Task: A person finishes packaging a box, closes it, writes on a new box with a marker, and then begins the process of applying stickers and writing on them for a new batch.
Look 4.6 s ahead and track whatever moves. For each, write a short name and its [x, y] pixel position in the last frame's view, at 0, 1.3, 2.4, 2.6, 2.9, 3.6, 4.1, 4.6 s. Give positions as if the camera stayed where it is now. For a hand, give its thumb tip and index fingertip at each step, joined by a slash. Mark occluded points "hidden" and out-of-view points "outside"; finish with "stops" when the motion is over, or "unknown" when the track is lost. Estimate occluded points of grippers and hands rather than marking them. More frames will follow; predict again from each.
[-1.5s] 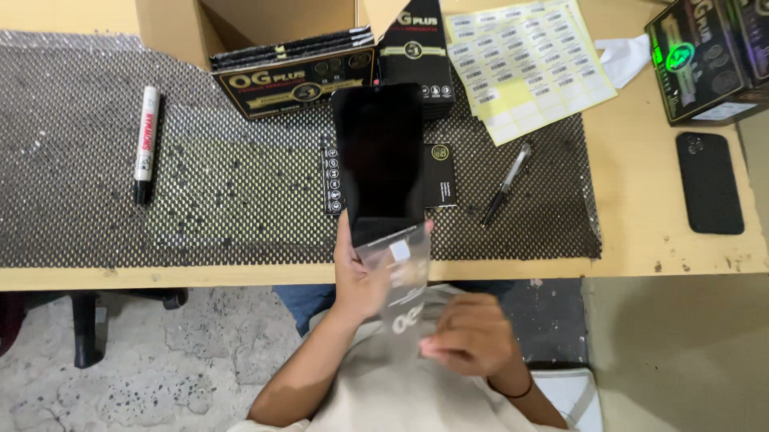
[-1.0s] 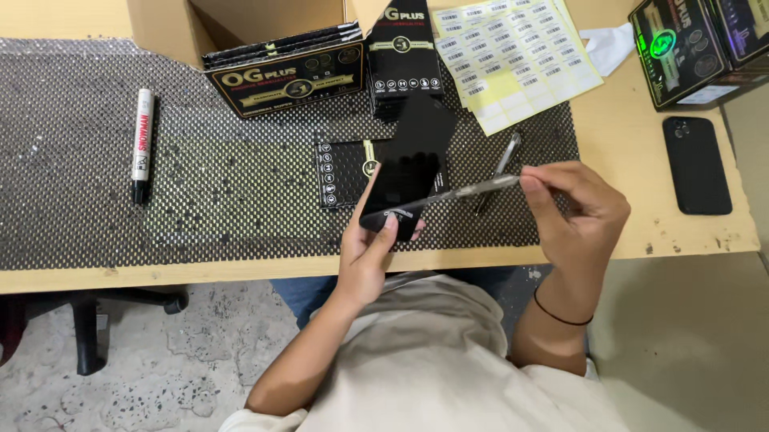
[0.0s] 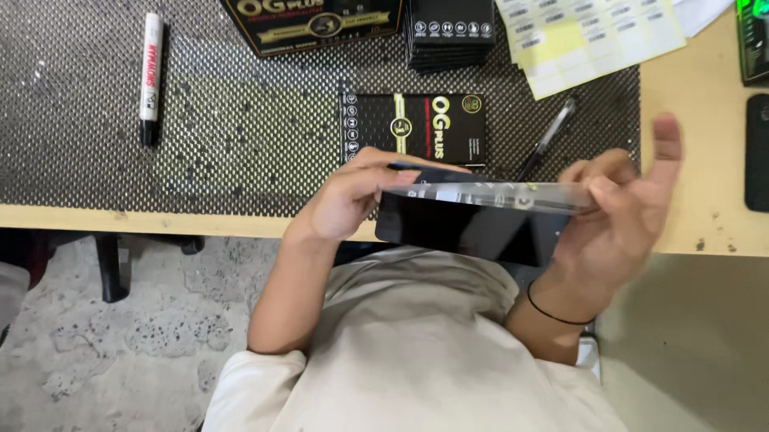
phone LCD screen with orange flex cable: [471, 221] [469, 189] [475, 177] [479, 176] [487, 188] [476, 229] [426, 169] [430, 162]
left hand: [395, 190]/[412, 179] [403, 196]/[436, 178] [405, 200]/[436, 175] [411, 194]/[444, 165] [407, 198]/[441, 174] [414, 226]/[467, 209] [414, 191]/[428, 168] [429, 213]/[423, 163]
right hand: [600, 182]/[661, 121] [608, 169]/[631, 165] [464, 217]/[470, 197] [509, 196]/[517, 178] [592, 179]/[582, 159] [522, 218]/[548, 191] [433, 207]/[433, 194] [441, 196]/[451, 167]

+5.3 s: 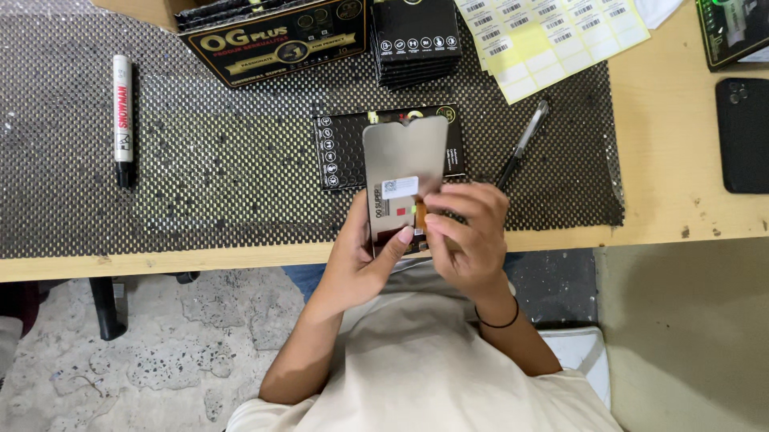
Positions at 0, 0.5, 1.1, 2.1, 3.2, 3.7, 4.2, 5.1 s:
phone LCD screen with orange flex cable: [402, 184] [415, 188] [350, 163] [433, 141] [409, 131] [405, 138] [419, 144] [447, 113]
left hand: [408, 231]/[399, 185] [410, 229]/[406, 187] [395, 221]/[343, 164] [430, 273]/[424, 264] [422, 269]/[426, 271] [432, 268]/[431, 276] [454, 277]/[454, 271] [430, 258]/[442, 248]
right hand: [424, 218]/[420, 218] [421, 208]/[425, 214] [436, 296]/[425, 286] [462, 212]/[450, 186] [442, 210]/[435, 181] [438, 213]/[427, 183] [449, 222]/[437, 187] [464, 173]/[462, 156]

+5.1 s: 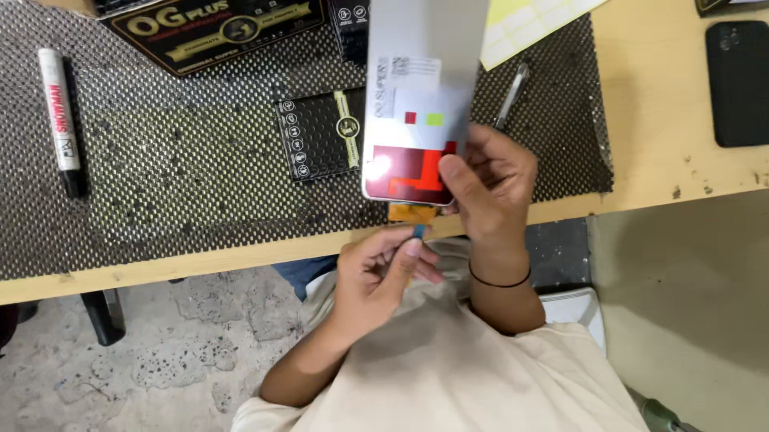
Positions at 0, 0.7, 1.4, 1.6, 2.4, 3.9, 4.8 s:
phone LCD screen with orange flex cable: [421, 86] [429, 70] [419, 70] [415, 71] [357, 224] [358, 145] [360, 150]
yellow barcode sticker sheet: [535, 19] [535, 19] [535, 19] [535, 19] [535, 19] outside outside
left hand: [415, 246]/[427, 235] [440, 339]/[443, 312] [491, 307]/[495, 256] [481, 310]/[483, 257] [423, 300]/[405, 272] [343, 178]/[361, 165] [352, 181]/[359, 185]
right hand: [444, 153]/[441, 133] [459, 131]/[447, 105] [446, 139]/[427, 120] [444, 141]/[427, 117] [408, 234]/[398, 256] outside outside

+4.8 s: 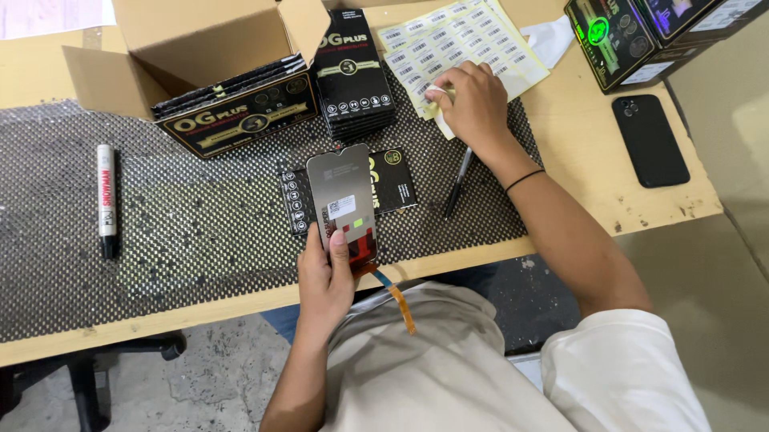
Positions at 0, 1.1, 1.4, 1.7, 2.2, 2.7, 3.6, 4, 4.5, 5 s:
phone LCD screen with orange flex cable: [344, 210] [343, 211] [344, 210] [346, 208] [348, 209] [346, 210] [347, 209] [336, 200] [367, 190] [378, 172]
yellow barcode sticker sheet: [469, 62] [469, 66] [471, 73] [473, 81] [473, 66] [476, 64] [485, 61] [489, 58] [455, 69] [418, 88]
left hand: [337, 234]/[344, 238] [339, 235]/[343, 246] [339, 235]/[343, 247] [339, 236]/[344, 244] [340, 238]/[342, 252] [335, 243]/[345, 250] [341, 239]/[343, 252] [330, 220]/[333, 212] [394, 201]/[341, 148] [409, 155]/[419, 158]
right hand: [429, 93]/[439, 88] [441, 94]/[447, 94] [446, 103]/[451, 102] [445, 117]/[451, 103] [448, 104]/[454, 102] [448, 111]/[451, 104] [468, 107]/[480, 103] [481, 100]/[494, 84] [450, 138]/[451, 115] [413, 176]/[408, 156]

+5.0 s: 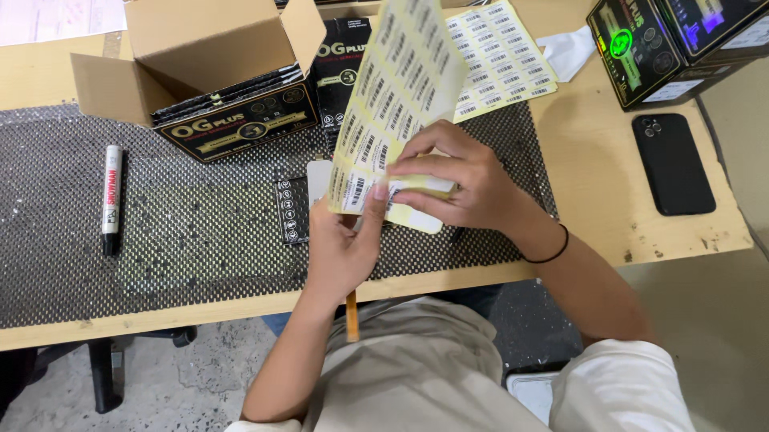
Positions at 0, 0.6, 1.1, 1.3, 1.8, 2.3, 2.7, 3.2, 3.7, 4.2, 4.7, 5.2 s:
phone LCD screen with orange flex cable: [324, 192] [324, 192] [324, 192] [324, 192] [303, 218] [267, 234] [308, 252] [275, 255] [321, 251] [315, 235] [304, 240] [296, 242]
yellow barcode sticker sheet: [396, 108] [406, 101] [445, 80] [444, 107] stops
small white barcode sticker: [402, 191] [428, 151] [445, 124] [442, 142] [391, 196] [353, 265] [354, 240] [342, 234] [362, 242] [330, 229] [328, 231] [327, 239]
black and clear pen: [458, 235] [458, 235] [458, 235] [458, 235] [458, 235] [458, 235] [458, 235] [458, 235] [458, 235] [438, 192] [493, 260] [357, 267]
left hand: [386, 176]/[398, 178] [385, 172]/[388, 184] [437, 104]/[422, 108] [418, 132]/[393, 135] [328, 215]/[290, 199] [330, 241]/[299, 208] [372, 268]/[345, 229] [366, 268]/[338, 231] [371, 275]/[348, 240] [357, 259]/[321, 235] [351, 256]/[320, 233] [356, 263]/[319, 240]
right hand: [396, 195]/[391, 175] [397, 176]/[393, 173] [455, 132]/[461, 124] [448, 148]/[458, 137] [398, 194]/[402, 186] [359, 265]/[369, 253] [365, 231]/[374, 232] [355, 220]/[385, 191] [401, 219]/[404, 186] [458, 231]/[486, 190] [468, 269]/[493, 265] [340, 238]/[364, 258]

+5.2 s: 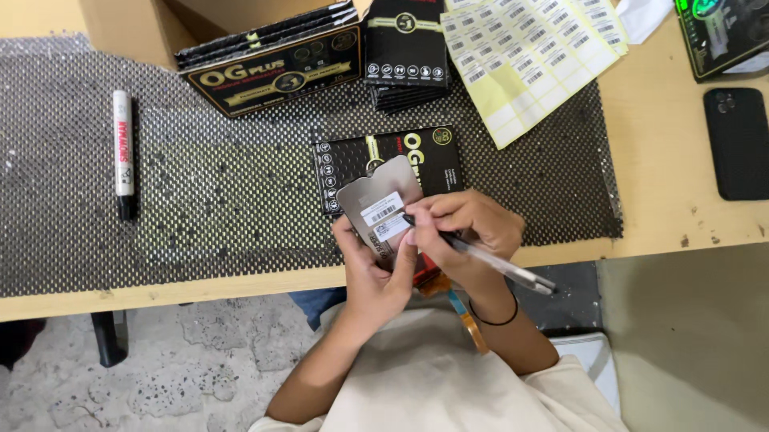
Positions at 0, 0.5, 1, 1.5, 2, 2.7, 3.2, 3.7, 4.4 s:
phone LCD screen with orange flex cable: [392, 220] [391, 218] [391, 218] [391, 221] [391, 220] [393, 227] [416, 231] [525, 190] [533, 184]
flat black OG Plus package: [387, 166] [387, 166] [387, 166] [387, 166] [387, 166] [387, 166] [387, 166] [393, 164] [384, 241]
small white barcode sticker: [381, 209] [383, 211] [384, 212] [384, 214] [384, 212] [383, 207] [409, 206] [558, 168] [578, 173]
black and clear pen: [483, 257] [468, 247] [466, 252] [465, 258] [467, 258] [513, 253] [560, 157] stops
left hand: [413, 237]/[371, 210] [408, 239]/[374, 213] [408, 241]/[375, 213] [406, 241]/[376, 214] [408, 240]/[376, 213] [412, 237]/[375, 205] [422, 242]/[383, 184] [448, 217]/[397, 136] [430, 285]/[382, 193]
right hand: [409, 211]/[435, 235] [414, 196]/[428, 228] [415, 198]/[432, 230] [414, 202]/[427, 231] [418, 199]/[429, 232] [447, 197]/[459, 238] [544, 173]/[581, 142] [584, 183]/[603, 150] [600, 203]/[633, 176]

